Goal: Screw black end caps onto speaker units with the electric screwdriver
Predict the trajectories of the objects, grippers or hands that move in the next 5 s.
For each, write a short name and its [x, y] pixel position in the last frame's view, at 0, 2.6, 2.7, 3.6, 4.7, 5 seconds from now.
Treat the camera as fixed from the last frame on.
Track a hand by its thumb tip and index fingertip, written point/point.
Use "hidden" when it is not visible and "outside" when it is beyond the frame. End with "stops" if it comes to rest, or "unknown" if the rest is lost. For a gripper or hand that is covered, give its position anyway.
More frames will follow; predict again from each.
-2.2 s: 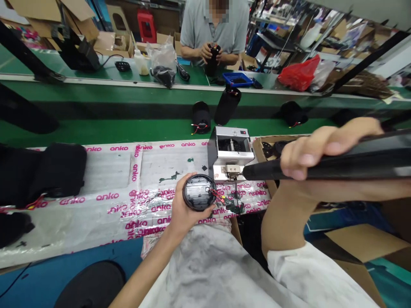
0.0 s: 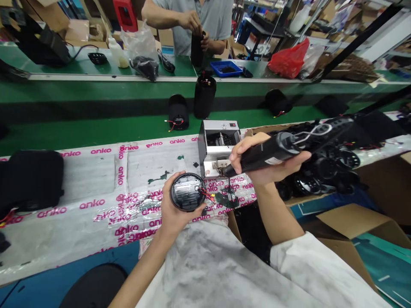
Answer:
black electric screwdriver: [263, 154] [254, 178] [253, 178] [248, 178] stops
black cylindrical speaker unit: [188, 192] [93, 93] [101, 98] [78, 101] stops
black cylindrical speaker unit: [178, 112] [178, 112] [178, 112] hidden [190, 186] [189, 187]
left hand: [204, 201]/[177, 174] [111, 97]/[85, 91] [113, 98]/[89, 94] unknown
right hand: [316, 152]/[238, 152] [244, 152]/[244, 158] unknown

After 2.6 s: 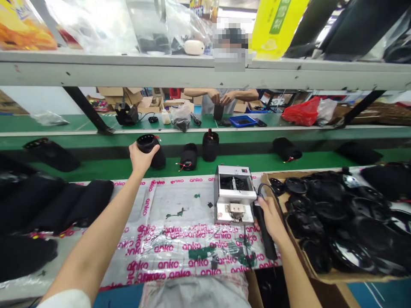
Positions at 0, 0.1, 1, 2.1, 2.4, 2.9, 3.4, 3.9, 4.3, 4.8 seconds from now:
black cylindrical speaker unit: [151, 151] [154, 152] [145, 160] stops
black cylindrical speaker unit: [188, 157] [188, 157] hidden [201, 226] [200, 226] [203, 225] [201, 225] [203, 223] [202, 226] [203, 227]
black end cap with strap: hidden hidden hidden [235, 224] [234, 227] [239, 225] [237, 215] [230, 217] stops

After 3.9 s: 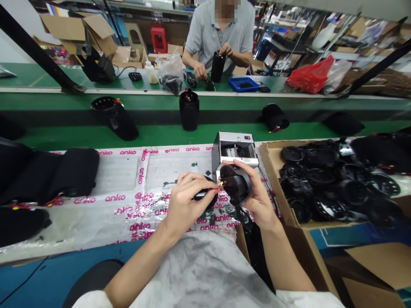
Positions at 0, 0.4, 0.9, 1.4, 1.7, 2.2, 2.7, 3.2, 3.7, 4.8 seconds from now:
black cylindrical speaker unit: [204, 189] [204, 192] [205, 193] [208, 196] [197, 192] [202, 198] [201, 200] [203, 198] [203, 195] [202, 200]
black end cap with strap: [234, 182] [230, 182] [233, 182] [231, 188] [214, 192] [202, 194] [201, 197] [203, 195] [202, 193] [202, 198]
left hand: [214, 187]/[218, 188] [210, 190]/[215, 193] [211, 189]/[217, 188] [216, 189]/[219, 190] [204, 191]/[208, 190] [190, 185]/[202, 176] [182, 197]/[190, 188] [185, 187]/[197, 178] [196, 173]/[212, 178] [198, 177]/[214, 182]
right hand: [236, 200]/[234, 163] [232, 198]/[225, 163] [236, 195]/[232, 160] [232, 203]/[228, 165] [220, 208]/[217, 167] [200, 211]/[210, 171] [211, 206]/[215, 188] [212, 202]/[215, 186] [212, 201]/[215, 185] [217, 207]/[218, 190]

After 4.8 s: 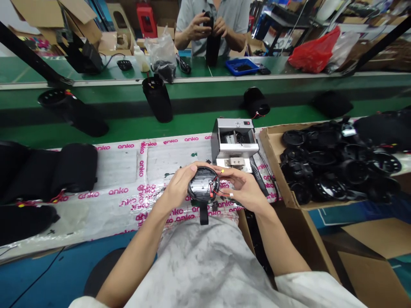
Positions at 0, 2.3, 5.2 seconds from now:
left hand: [198, 164]/[215, 169] [196, 164]/[214, 172] [221, 200]/[194, 170]

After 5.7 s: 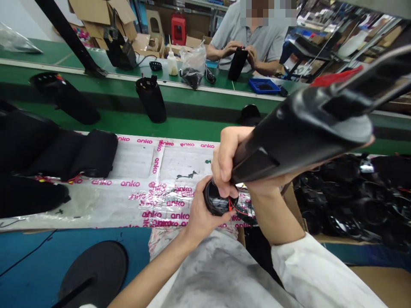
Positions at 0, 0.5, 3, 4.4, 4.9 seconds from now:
black electric screwdriver: hidden hidden outside [329, 224] [338, 217]
left hand: [233, 209]/[210, 179] [236, 211]/[219, 172] [219, 217]/[219, 174] [215, 212]/[221, 175] unknown

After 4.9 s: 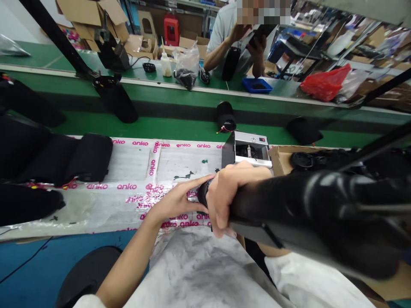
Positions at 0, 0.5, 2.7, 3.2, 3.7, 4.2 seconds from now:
black electric screwdriver: [316, 206] [322, 199] [266, 196] stops
black cylindrical speaker unit: [216, 195] [215, 194] [157, 106] stops
black cylindrical speaker unit: [225, 117] [225, 117] [202, 180] [208, 200] [206, 197] [207, 191]
black end cap with strap: [215, 193] [214, 192] [151, 90] stops
black end cap with strap: hidden hidden hidden [241, 198] [233, 182] [236, 182]

